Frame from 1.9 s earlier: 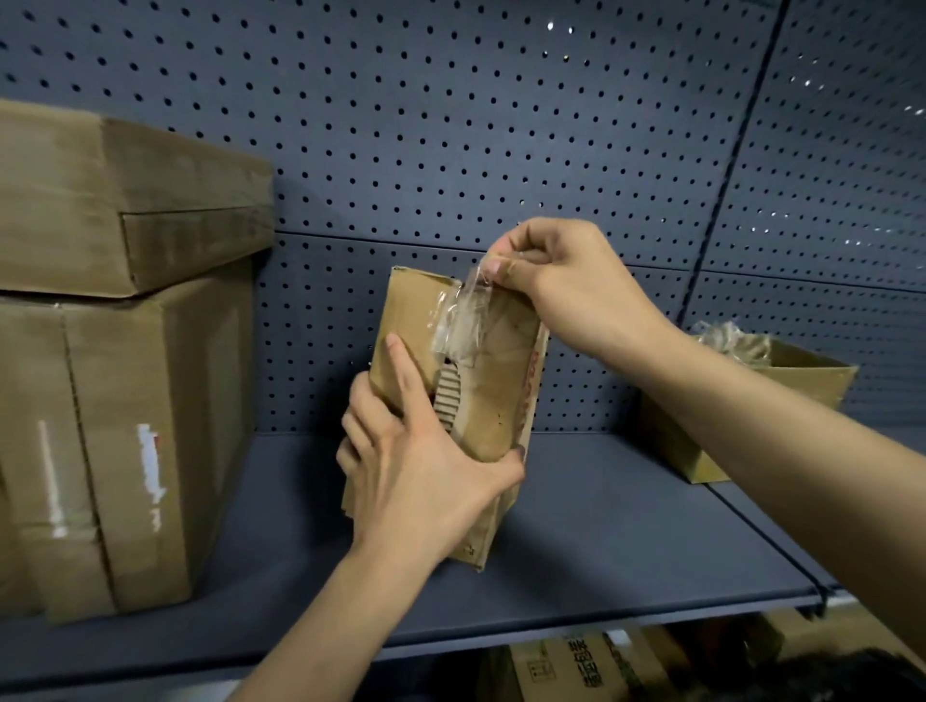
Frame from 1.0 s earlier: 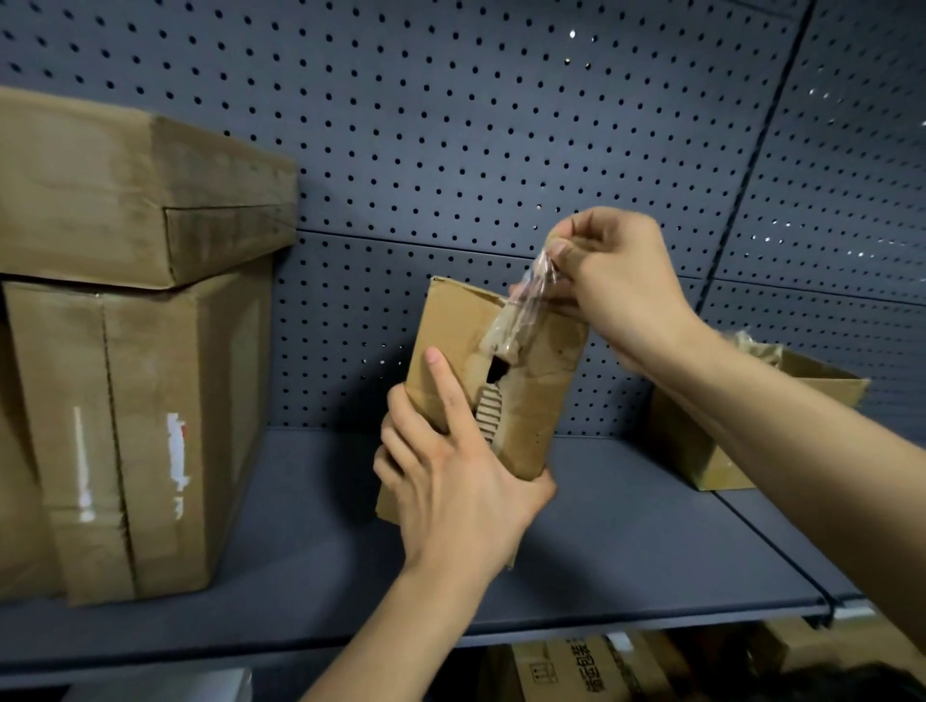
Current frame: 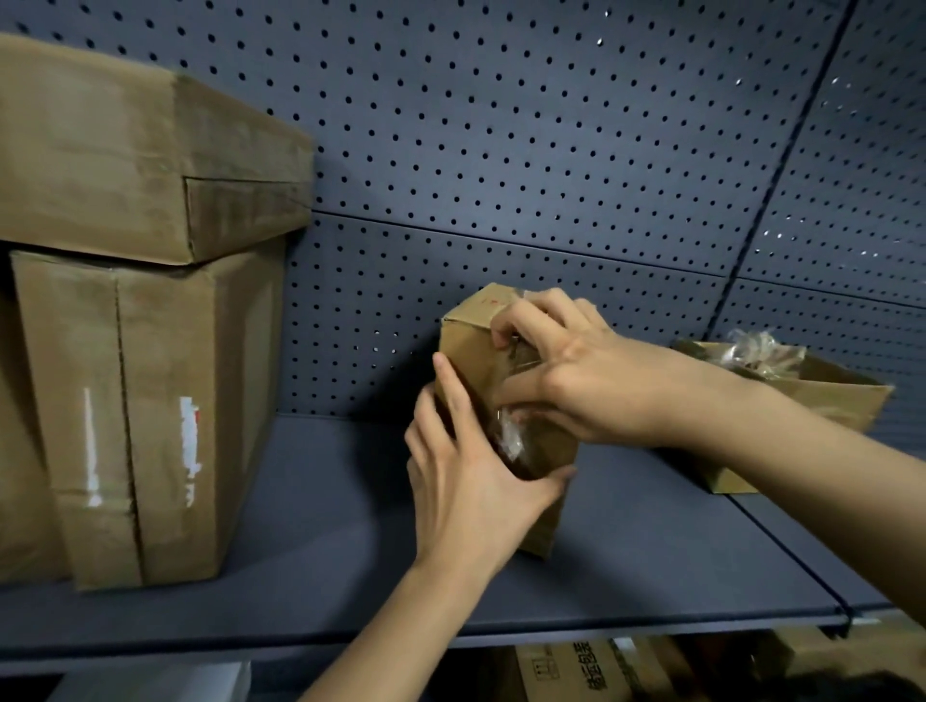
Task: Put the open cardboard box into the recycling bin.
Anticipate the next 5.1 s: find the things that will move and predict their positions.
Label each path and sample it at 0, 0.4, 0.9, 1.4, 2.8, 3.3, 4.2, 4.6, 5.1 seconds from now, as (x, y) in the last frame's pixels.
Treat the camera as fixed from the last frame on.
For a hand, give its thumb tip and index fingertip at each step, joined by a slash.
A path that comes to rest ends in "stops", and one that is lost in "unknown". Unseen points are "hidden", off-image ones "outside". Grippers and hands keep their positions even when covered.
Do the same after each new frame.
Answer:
small cardboard box with red MAKEUP print: (502, 412) (516, 411) (521, 409) (531, 408) (515, 409) (513, 407) (522, 384) (507, 382) (501, 365)
clear packing tape: (514, 391) (520, 365) (538, 329) (570, 307) (547, 366) (545, 352) (608, 286) (626, 302) (642, 284)
left hand: (581, 473)/(438, 354) (593, 460)/(435, 348) (593, 468)/(445, 350) (602, 464)/(458, 343) (592, 472)/(443, 356) (589, 476)/(438, 356) (572, 499)/(443, 342) (560, 496)/(429, 342) (549, 502)/(418, 351)
right hand: (518, 404)/(499, 403) (513, 331)/(515, 355) (545, 264)/(542, 293) (600, 249)/(591, 262) (542, 380)/(514, 341) (546, 347)/(555, 353) (579, 306)/(594, 292) (574, 322)/(610, 312) (601, 282)/(604, 301)

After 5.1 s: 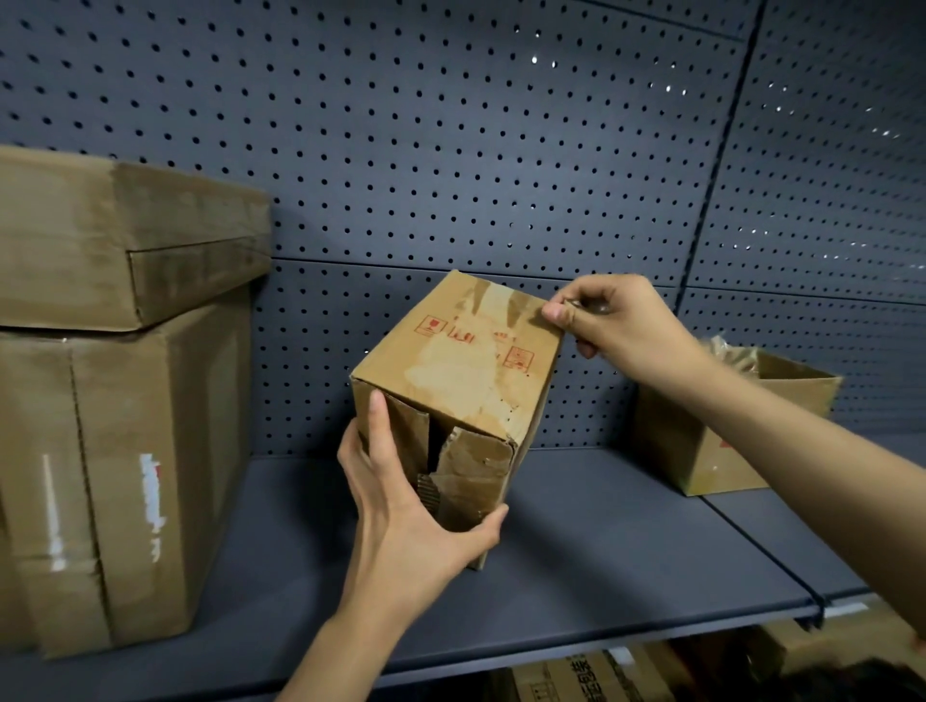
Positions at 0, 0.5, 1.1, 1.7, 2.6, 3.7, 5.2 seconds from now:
small cardboard box with red MAKEUP print: (456, 394) (459, 388) (477, 414) (467, 473) (456, 471) (456, 473) (466, 474)
clear packing tape: (582, 305) (585, 302) (590, 331) (565, 432) (530, 425) (531, 430) (561, 477)
left hand: (511, 522)/(372, 388) (506, 536)/(370, 397) (445, 480)/(417, 385) (475, 476)/(428, 362) (468, 495)/(431, 409) (474, 505)/(433, 412) (473, 512)/(433, 414)
right hand: (544, 307)/(550, 323) (536, 312)/(565, 308) (546, 351)/(583, 329) (523, 452)/(548, 432) (453, 485)/(520, 475) (474, 472)/(523, 479) (513, 479)/(553, 477)

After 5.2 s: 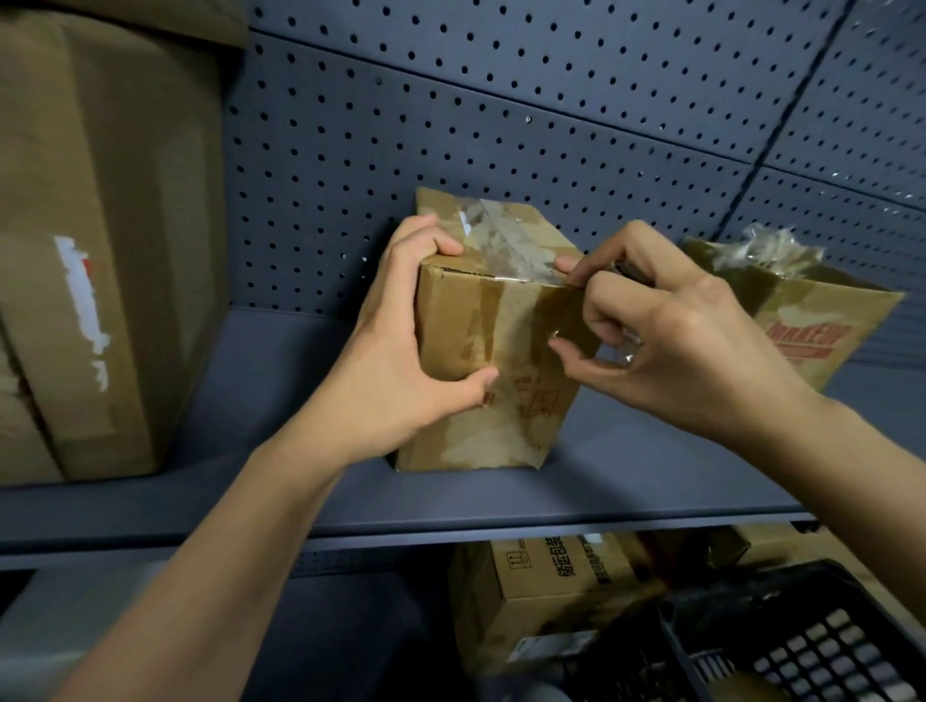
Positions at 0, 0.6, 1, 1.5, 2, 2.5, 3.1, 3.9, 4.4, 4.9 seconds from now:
small cardboard box with red MAKEUP print: (496, 333) (496, 332) (491, 330) (492, 328) (490, 328) (491, 329) (501, 331) (520, 321) (524, 318) (529, 314)
clear packing tape: (625, 342) (590, 305) (552, 313) (556, 261) (535, 291) (532, 311) (612, 192) (590, 147) (549, 221) (560, 192)
left hand: (498, 379)/(464, 253) (497, 377)/(464, 249) (498, 378)/(464, 249) (500, 378)/(467, 247) (500, 379)/(465, 250) (497, 378)/(465, 249) (499, 378)/(467, 250) (512, 391)/(485, 259) stops
right hand: (558, 341)/(618, 339) (574, 328)/(551, 312) (566, 281)/(567, 281) (546, 268)/(551, 265) (530, 320)/(538, 266) (534, 369)/(544, 294) (613, 193)/(602, 203) (608, 128)/(584, 151) (531, 247)/(519, 190) (574, 192)/(577, 210)

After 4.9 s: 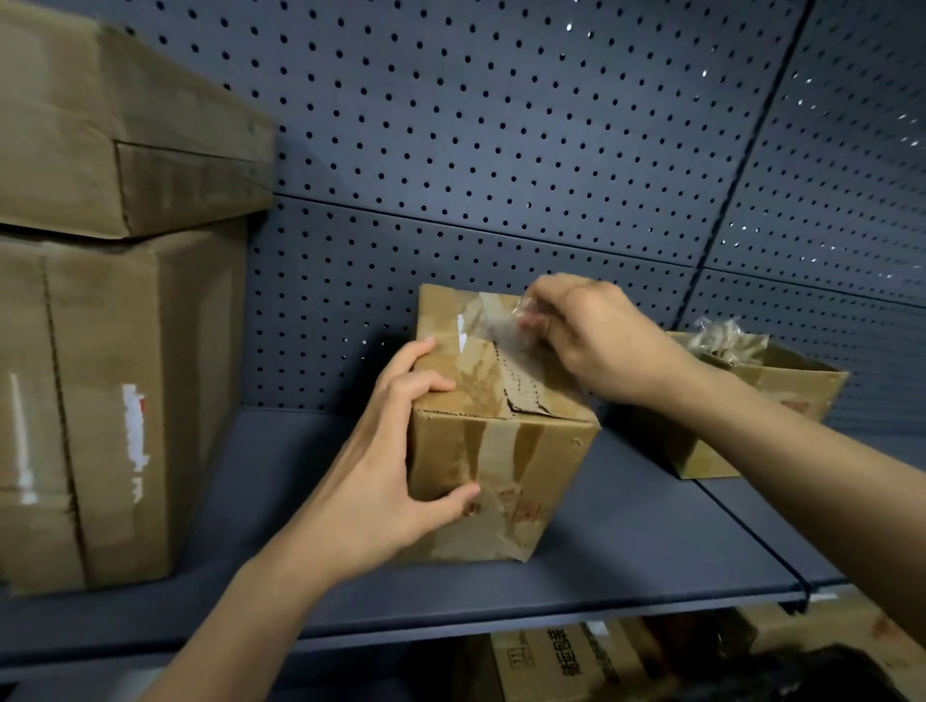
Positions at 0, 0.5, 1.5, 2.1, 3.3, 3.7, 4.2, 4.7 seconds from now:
small cardboard box with red MAKEUP print: (496, 423) (501, 397) (495, 397) (487, 404) (475, 408) (480, 407) (483, 409) (487, 403)
clear packing tape: (521, 316) (535, 279) (523, 344) (576, 303) (525, 320) (526, 340) (553, 312) (559, 300)
left hand: (486, 494)/(459, 384) (489, 430)/(445, 387) (536, 502)/(406, 346) (495, 503)/(391, 372) (507, 416)/(454, 311) stops
right hand: (532, 315)/(535, 330) (532, 280)/(543, 299) (520, 344)/(519, 353) (585, 292)/(561, 313) (499, 411)/(512, 278) (544, 367)/(532, 315) (555, 304)/(561, 306) (572, 267)/(554, 295)

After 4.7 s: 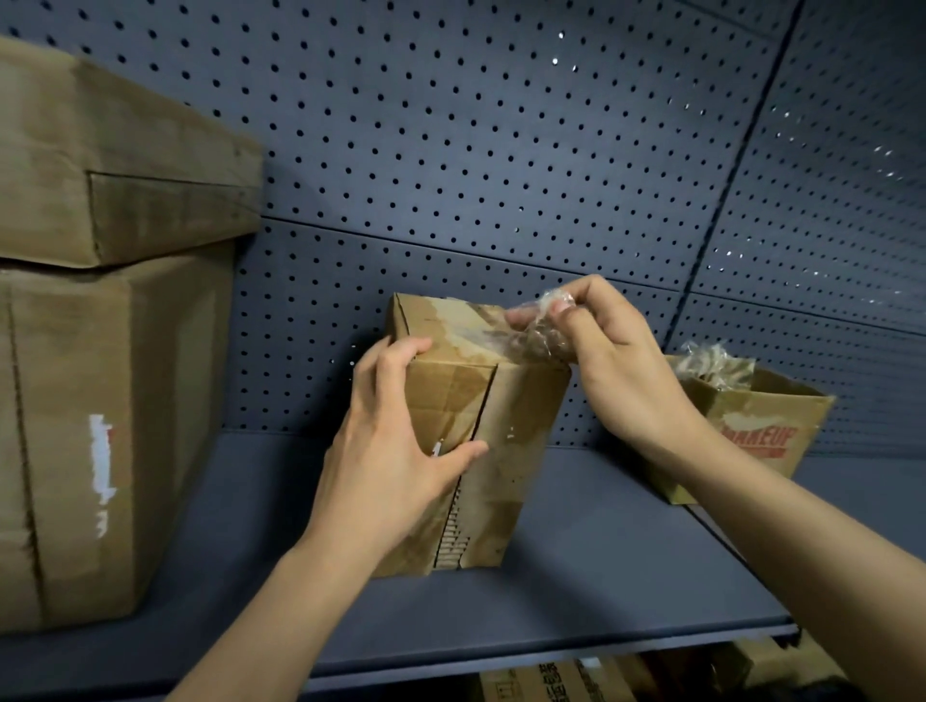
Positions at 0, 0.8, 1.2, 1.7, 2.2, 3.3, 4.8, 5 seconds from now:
small cardboard box with red MAKEUP print: (470, 431) (469, 432) (468, 433) (469, 433) (468, 432) (473, 433) (515, 433) (517, 437)
clear packing tape: (543, 327) (523, 302) (515, 318) (508, 323) (508, 313) (687, 290) (755, 371) (766, 379)
left hand: (490, 450)/(435, 345) (490, 454)/(434, 347) (487, 455)/(431, 345) (485, 456)/(432, 345) (488, 456)/(434, 347) (493, 462)/(446, 350) (533, 445)/(480, 318) (528, 445)/(452, 306)
right hand: (555, 295)/(538, 322) (534, 286)/(488, 289) (531, 319)/(500, 304) (507, 328)/(514, 322) (504, 305)/(493, 297) (632, 302)/(647, 263) (742, 362)/(738, 368) (750, 355)/(740, 354)

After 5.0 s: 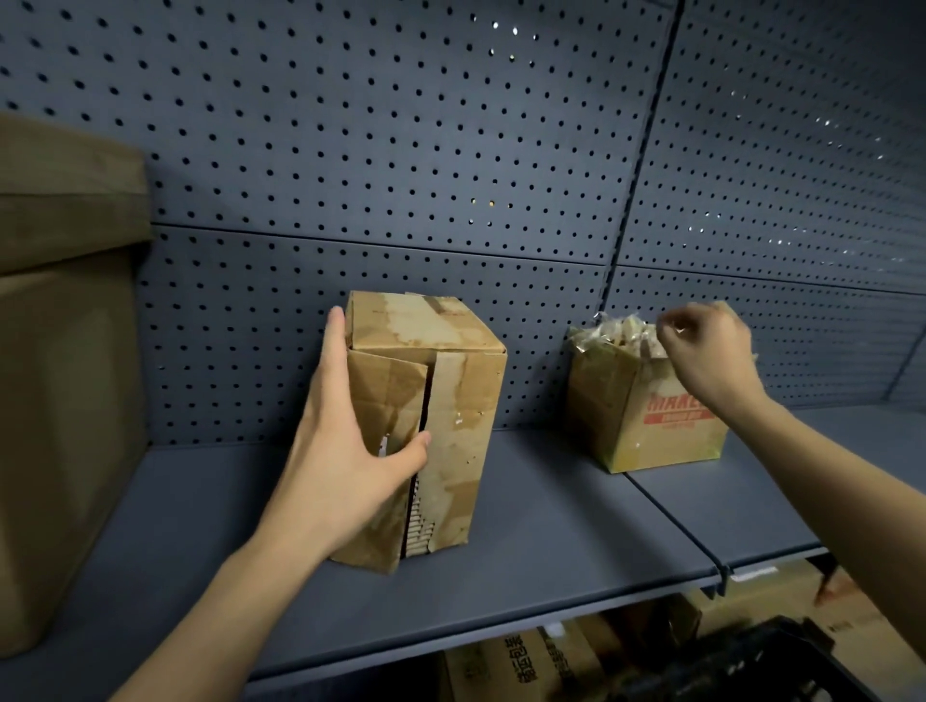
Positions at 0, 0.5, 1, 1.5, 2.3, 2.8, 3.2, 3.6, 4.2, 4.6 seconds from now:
small cardboard box with red MAKEUP print: (420, 427) (409, 429) (399, 422) (367, 408) (379, 457) (387, 462) (392, 458) (385, 457) (384, 394) (376, 400)
left hand: (433, 433)/(331, 303) (373, 452)/(340, 343) (313, 433)/(331, 334) (387, 401)/(429, 290) (374, 489)/(207, 409) (301, 513)/(264, 427) (241, 539)/(274, 458) (224, 398)/(262, 412) (266, 440)/(257, 368) (292, 473)/(248, 384)
right hand: (665, 323)/(658, 323) (408, 456)/(486, 330) (472, 425)/(484, 346) (445, 441)/(502, 324) (484, 455)/(479, 408) (510, 466)/(501, 482) (521, 483)/(503, 476) (528, 395)/(503, 420) (487, 436)/(501, 362) (468, 449)/(482, 388)

